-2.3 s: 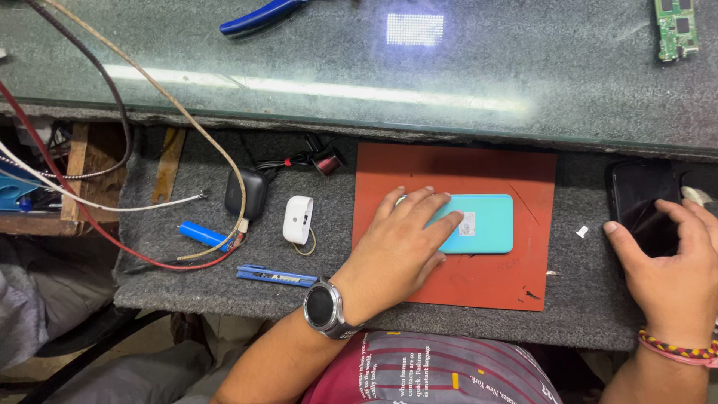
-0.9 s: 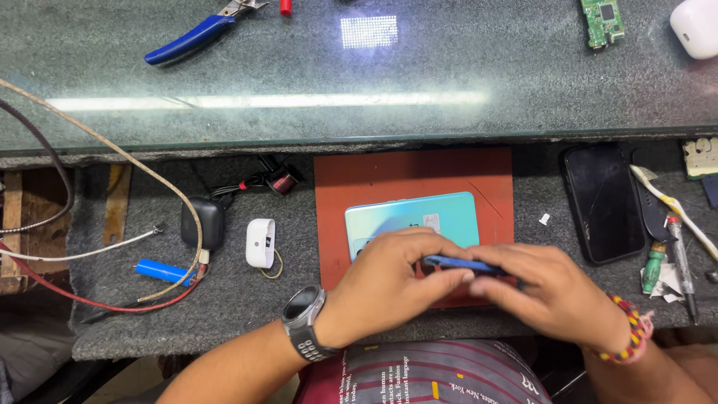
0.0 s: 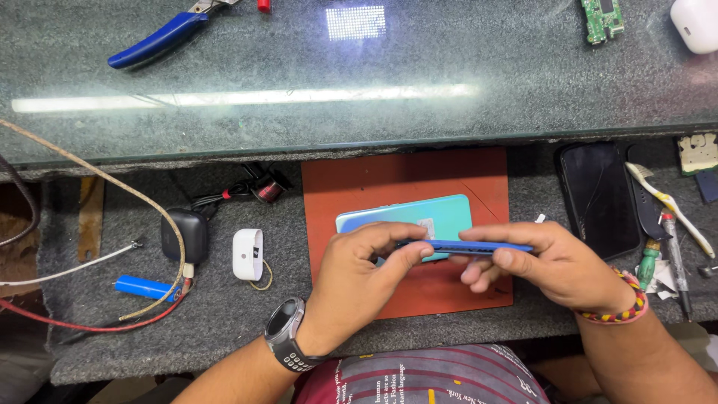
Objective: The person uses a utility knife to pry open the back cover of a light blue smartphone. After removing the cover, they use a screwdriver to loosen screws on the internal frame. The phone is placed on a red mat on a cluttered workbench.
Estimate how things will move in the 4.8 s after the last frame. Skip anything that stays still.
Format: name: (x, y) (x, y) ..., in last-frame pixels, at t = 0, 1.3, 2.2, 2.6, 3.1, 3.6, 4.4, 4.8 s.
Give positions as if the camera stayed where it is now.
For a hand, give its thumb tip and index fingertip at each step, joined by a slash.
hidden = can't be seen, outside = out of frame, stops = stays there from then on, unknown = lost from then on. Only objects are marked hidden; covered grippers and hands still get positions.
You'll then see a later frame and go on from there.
light blue smartphone: (405, 224) (405, 224) (410, 237) (409, 235) (410, 237) stops
blue utility knife: (469, 248) (456, 259) (542, 212) (547, 208) (551, 207) (557, 206) (555, 214) (554, 210)
left hand: (423, 254)/(424, 237) (449, 275)/(409, 182) (420, 253)/(436, 212) (420, 252)/(437, 210) (421, 252)/(437, 212) stops
right hand: (505, 256)/(469, 240) (462, 263)/(465, 264) (511, 214)/(507, 201) (499, 221)/(501, 206) (493, 229)/(494, 209) (499, 238)/(492, 214) (490, 230)/(486, 208) (490, 223)/(481, 208)

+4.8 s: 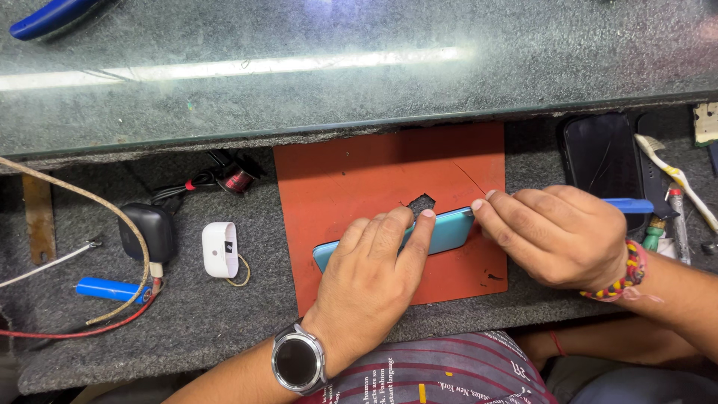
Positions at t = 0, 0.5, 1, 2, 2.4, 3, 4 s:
light blue smartphone: (394, 240) (398, 243) (397, 244) (402, 248) (403, 249) (403, 251) (410, 265)
blue utility knife: (567, 208) (562, 199) (572, 209) (568, 221) (572, 224) (586, 243) (573, 221)
left hand: (410, 256)/(424, 212) (416, 262)/(431, 217) (418, 262)/(430, 218) (460, 272)/(469, 241) (470, 274)/(474, 243) (469, 271)/(473, 239) (477, 280)/(482, 252)
right hand: (487, 216)/(478, 199) (497, 232)/(490, 210) (489, 238)/(483, 214) (504, 249)/(498, 231) (504, 258)/(499, 235) (505, 255)/(505, 228) (511, 268)/(500, 244)

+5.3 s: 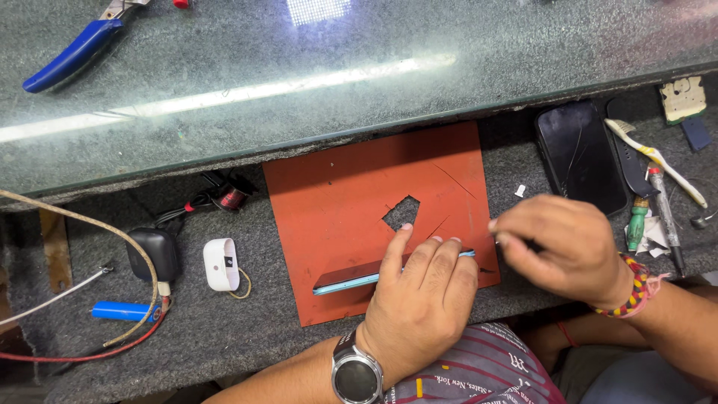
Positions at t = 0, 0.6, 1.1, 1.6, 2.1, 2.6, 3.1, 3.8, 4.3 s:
light blue smartphone: (393, 270) (394, 271) (393, 271) (392, 275) (391, 276) (387, 269) (381, 258) stops
blue utility knife: hidden (508, 215) (508, 215) (508, 215) (508, 215) (508, 215) (531, 240) hidden hidden
left hand: (466, 281)/(464, 256) (467, 279)/(462, 253) (466, 282)/(461, 254) (465, 286)/(461, 262) (462, 283)/(455, 265) (453, 276)/(452, 256) (441, 257)/(437, 228) (432, 260)/(437, 227) (432, 263)/(438, 226)
right hand: (498, 234)/(496, 222) (472, 267)/(505, 271) (467, 264)/(513, 283) (467, 274)/(506, 292) (468, 268)/(498, 288) (485, 215)/(499, 202) (498, 243)/(490, 223) (485, 249)/(477, 232) (483, 247)/(478, 229)

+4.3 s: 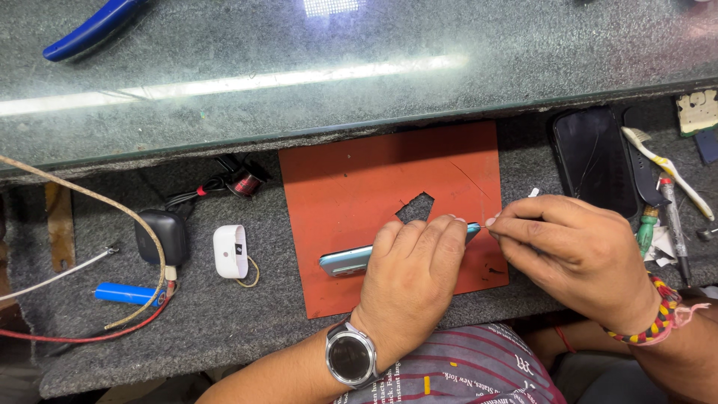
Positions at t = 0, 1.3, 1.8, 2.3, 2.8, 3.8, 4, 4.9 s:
light blue smartphone: (398, 248) (388, 193) stops
blue utility knife: hidden (533, 211) (526, 192) (527, 190) (528, 189) (526, 187) (528, 201) (524, 188)
left hand: (450, 255)/(459, 218) (449, 214)/(460, 186) (463, 216)/(461, 197) (464, 216)/(461, 198) (463, 218)/(461, 198) (463, 219)/(458, 202) (458, 218)/(456, 200) (468, 222)/(465, 204)
right hand: (502, 242)/(498, 224) (490, 214)/(488, 200) (492, 204)/(486, 185) (491, 199)/(484, 183) (490, 201)/(483, 185) (491, 202)/(482, 187) (494, 203)/(492, 189) (489, 207)/(480, 198)

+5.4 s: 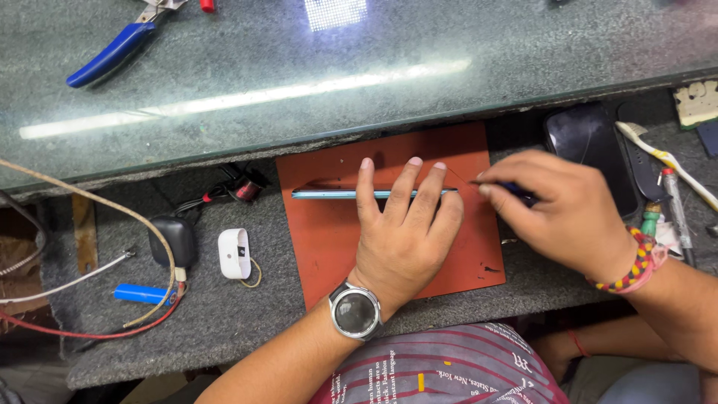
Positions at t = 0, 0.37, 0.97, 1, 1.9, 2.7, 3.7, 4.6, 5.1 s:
light blue smartphone: (375, 194) (376, 194) (370, 198) (369, 200) (380, 240) (374, 243) (353, 244) (346, 240) (347, 238)
blue utility knife: (518, 193) (482, 224) stops
left hand: (451, 209)/(448, 197) (451, 205)/(451, 194) (445, 208)/(446, 206) (445, 209)/(444, 210) (423, 232)/(399, 243) (431, 235)/(406, 238) (426, 235)/(393, 236) (388, 221)/(358, 231) (385, 218)/(363, 234)
right hand: (490, 192)/(491, 179) (468, 227)/(464, 181) (463, 211)/(446, 189) (463, 215)/(447, 193) (416, 251)/(456, 299) (408, 257)/(462, 299) (407, 248)/(431, 275) (394, 238)/(378, 240) (397, 243)/(384, 240)

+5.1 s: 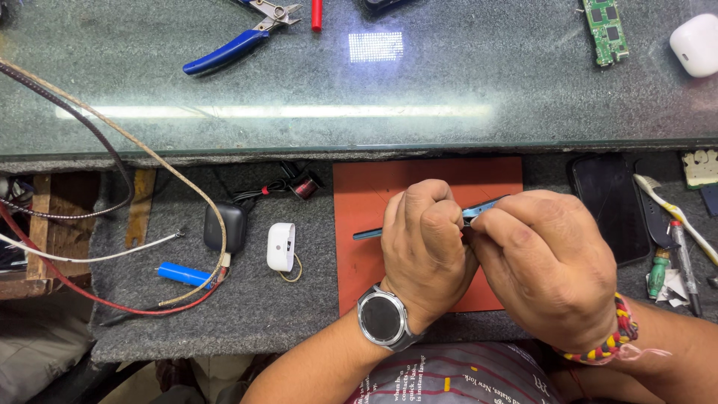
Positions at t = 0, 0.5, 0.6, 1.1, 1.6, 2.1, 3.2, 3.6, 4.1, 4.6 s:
light blue smartphone: (435, 219) (432, 216) (433, 214) (433, 197) (447, 193) (456, 191) (462, 201) (465, 210) (464, 201) (470, 204)
left hand: (457, 210)/(456, 213) (459, 211)/(450, 210) (457, 209)/(448, 208) (452, 208)/(447, 208) (449, 209)/(433, 198) (431, 220)/(430, 204) (432, 221)/(425, 184) (434, 227)/(433, 197) (421, 227)/(461, 202) (419, 229)/(457, 210)
right hand: (479, 225)/(482, 214) (470, 221)/(483, 202) (468, 216)/(479, 200) (473, 220)/(471, 213) (470, 197)/(496, 175) (497, 211)/(525, 202) (467, 230)/(495, 208) (476, 234)/(496, 215) (503, 212)/(507, 216) outside/(706, 173)

